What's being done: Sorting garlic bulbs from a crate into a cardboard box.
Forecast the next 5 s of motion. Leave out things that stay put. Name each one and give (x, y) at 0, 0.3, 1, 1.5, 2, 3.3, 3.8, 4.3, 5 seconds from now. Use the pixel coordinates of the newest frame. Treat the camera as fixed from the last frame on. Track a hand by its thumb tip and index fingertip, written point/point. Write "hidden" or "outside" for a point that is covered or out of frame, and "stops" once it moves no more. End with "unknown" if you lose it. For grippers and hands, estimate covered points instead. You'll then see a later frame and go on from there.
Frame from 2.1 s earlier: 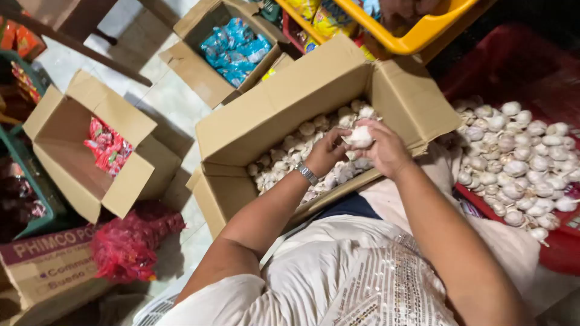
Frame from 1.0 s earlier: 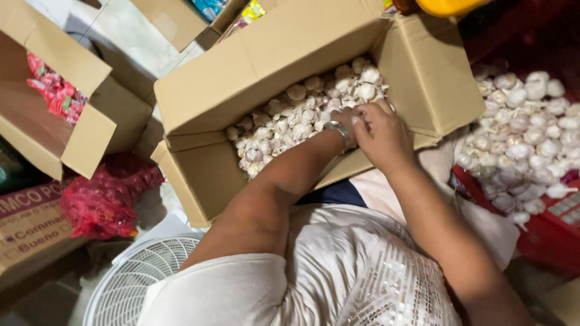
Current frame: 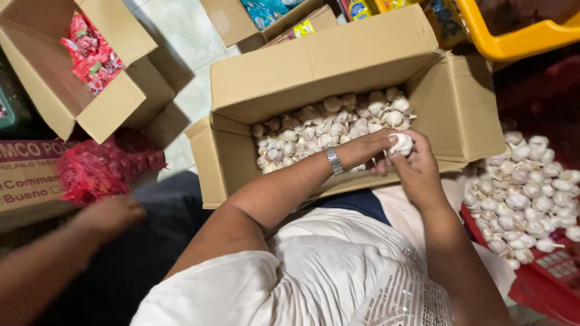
white garlic bulb: (401, 144) (393, 151) (398, 150) (455, 152) (508, 177) hidden hidden hidden hidden
white garlic bulb: hidden hidden hidden hidden hidden (385, 140) (403, 134) (397, 136) (393, 134)
left hand: (394, 138)/(402, 135) (393, 156)/(396, 143) (384, 137)/(393, 134) (382, 132)/(388, 117) (345, 160)/(356, 151) (377, 148)/(383, 132) (398, 137)/(401, 120) (397, 144)/(399, 112) (399, 143)/(403, 113)
right hand: (387, 155)/(398, 129) (389, 164)/(395, 134) (391, 165)/(409, 140) (467, 152)/(464, 134) (518, 161)/(536, 153) (386, 145)/(382, 145) (414, 124)/(407, 125) (401, 138)/(402, 128) (402, 131)/(397, 130)

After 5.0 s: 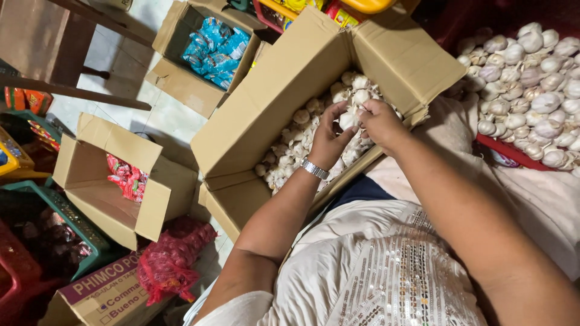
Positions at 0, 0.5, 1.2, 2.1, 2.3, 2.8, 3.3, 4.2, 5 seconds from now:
white garlic bulb: (350, 120) (341, 120) (342, 116) (356, 111) (353, 117) (359, 117) (353, 128) (357, 114) (361, 115)
left hand: (356, 125)/(344, 99) (342, 127)/(334, 101) (341, 125)/(337, 103) (350, 127)/(344, 105) (347, 126)/(344, 118) (323, 116)/(323, 114) (343, 122)/(343, 117) (351, 128)/(346, 111) (338, 118)/(338, 113)
right hand: (359, 111)/(356, 112) (365, 105)/(363, 96) (351, 118)/(349, 119) (355, 123)/(360, 109) (352, 129)/(356, 115) (354, 126)/(353, 108) (357, 132)/(342, 120) (360, 120)/(358, 103) (371, 108)/(354, 101)

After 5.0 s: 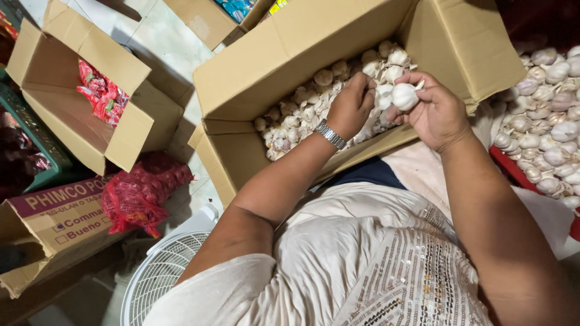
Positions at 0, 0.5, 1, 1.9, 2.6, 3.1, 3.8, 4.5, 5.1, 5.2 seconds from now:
white garlic bulb: (404, 96) (490, 123) hidden hidden hidden hidden hidden hidden hidden hidden
white garlic bulb: hidden hidden hidden hidden (350, 105) (389, 82) (386, 80) (378, 87) (389, 95) (392, 91)
left hand: (371, 92)/(372, 86) (361, 111)/(366, 100) (379, 110)/(386, 99) (397, 88)/(414, 68) (359, 116)/(359, 92) (394, 97)/(390, 72) (369, 77)/(372, 64) (374, 91)/(375, 66) (383, 89)/(384, 82) (386, 89)/(387, 81)
right hand: (420, 91)/(400, 78) (513, 99)/(501, 99) (560, 80)/outside (417, 79)/(418, 69) (415, 83)/(414, 75) (392, 68)/(384, 66) (394, 73)/(382, 65) (385, 82)/(379, 74) (393, 76)/(391, 75) (395, 74)/(395, 71)

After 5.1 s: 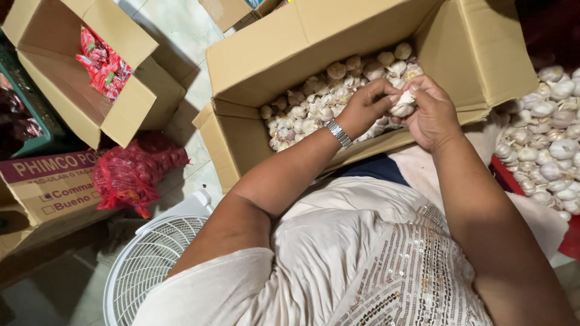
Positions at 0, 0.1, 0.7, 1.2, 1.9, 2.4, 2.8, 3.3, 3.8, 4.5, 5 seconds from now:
white garlic bulb: (403, 104) (406, 101) (403, 96) (395, 100) (407, 89) (405, 95) (408, 94) (553, 112) hidden hidden hidden
left hand: (397, 98)/(399, 91) (400, 98)/(402, 90) (400, 104)/(399, 89) (380, 90)/(379, 90) (381, 89)/(380, 85) (400, 94)/(402, 77) (379, 89)/(386, 83) (363, 121)/(373, 113) (372, 115)/(371, 120) (356, 141)/(364, 128) (328, 151)/(332, 132)
right hand: (410, 86)/(408, 85) (413, 84)/(413, 81) (408, 89)/(413, 79) (409, 106)/(401, 84) (414, 85)/(410, 73) (416, 76)/(403, 85) (419, 80)/(404, 87) (571, 99)/(567, 95) (509, 96)/(522, 79) (404, 93)/(400, 84) (403, 95)/(399, 86)

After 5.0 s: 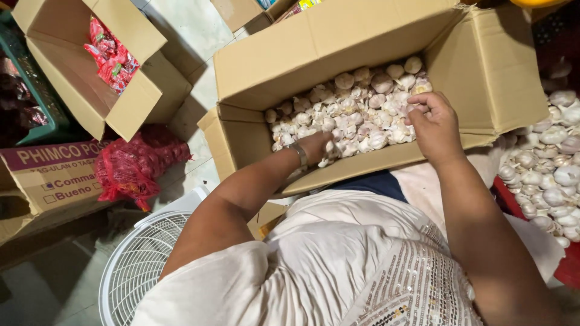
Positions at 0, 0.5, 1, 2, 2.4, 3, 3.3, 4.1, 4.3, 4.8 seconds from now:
white garlic bulb: (329, 147) (407, 114) (424, 115) hidden hidden hidden hidden hidden hidden hidden
pinkish white garlic bulb: hidden hidden hidden hidden hidden hidden (370, 123) (409, 111) (402, 113) (404, 103)
left hand: (331, 160)/(336, 141) (401, 131)/(409, 98) (418, 109)/(425, 96) (374, 141)/(381, 134) (336, 155)/(341, 150) (339, 149)/(344, 140) (370, 124)/(377, 109) (393, 120)/(404, 98) (401, 121)/(406, 98) (398, 114)/(401, 88)
right hand: (411, 112)/(408, 103) (408, 110)/(404, 105) (441, 96)/(427, 98) (481, 111)/(498, 90) (411, 126)/(415, 115) (412, 126)/(414, 116) (410, 124)/(407, 111) (410, 109)/(406, 97) (409, 100)/(399, 95) (408, 107)/(404, 90)

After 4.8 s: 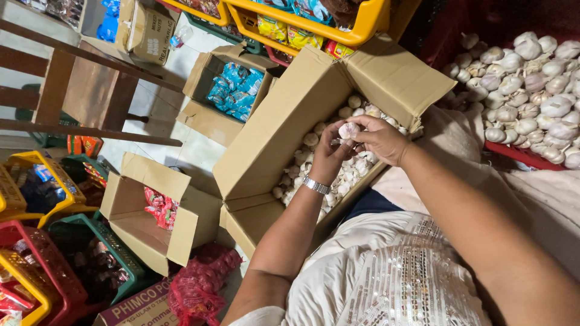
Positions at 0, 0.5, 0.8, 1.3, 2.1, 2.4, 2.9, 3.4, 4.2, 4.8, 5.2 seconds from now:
pinkish white garlic bulb: (349, 131) (350, 132) (353, 136) (343, 142) (341, 134) (344, 139) (346, 135) (360, 144) (351, 133) (351, 137) (350, 137)
left hand: (349, 141)/(342, 122) (354, 142)/(347, 131) (357, 144)/(348, 133) (339, 136)/(341, 125) (335, 136)/(336, 131) (339, 139)/(338, 132) (348, 141)/(339, 126) (341, 143)/(341, 138) (348, 142)/(341, 127) (345, 142)/(340, 133) (348, 141)/(344, 128)
right hand: (349, 133)/(344, 123) (348, 132)/(348, 129) (350, 117)/(349, 127) (354, 126)/(351, 116) (342, 139)/(343, 130) (349, 130)/(342, 130) (350, 130)/(347, 120) (354, 122)/(344, 122) (349, 132)/(348, 123) stops

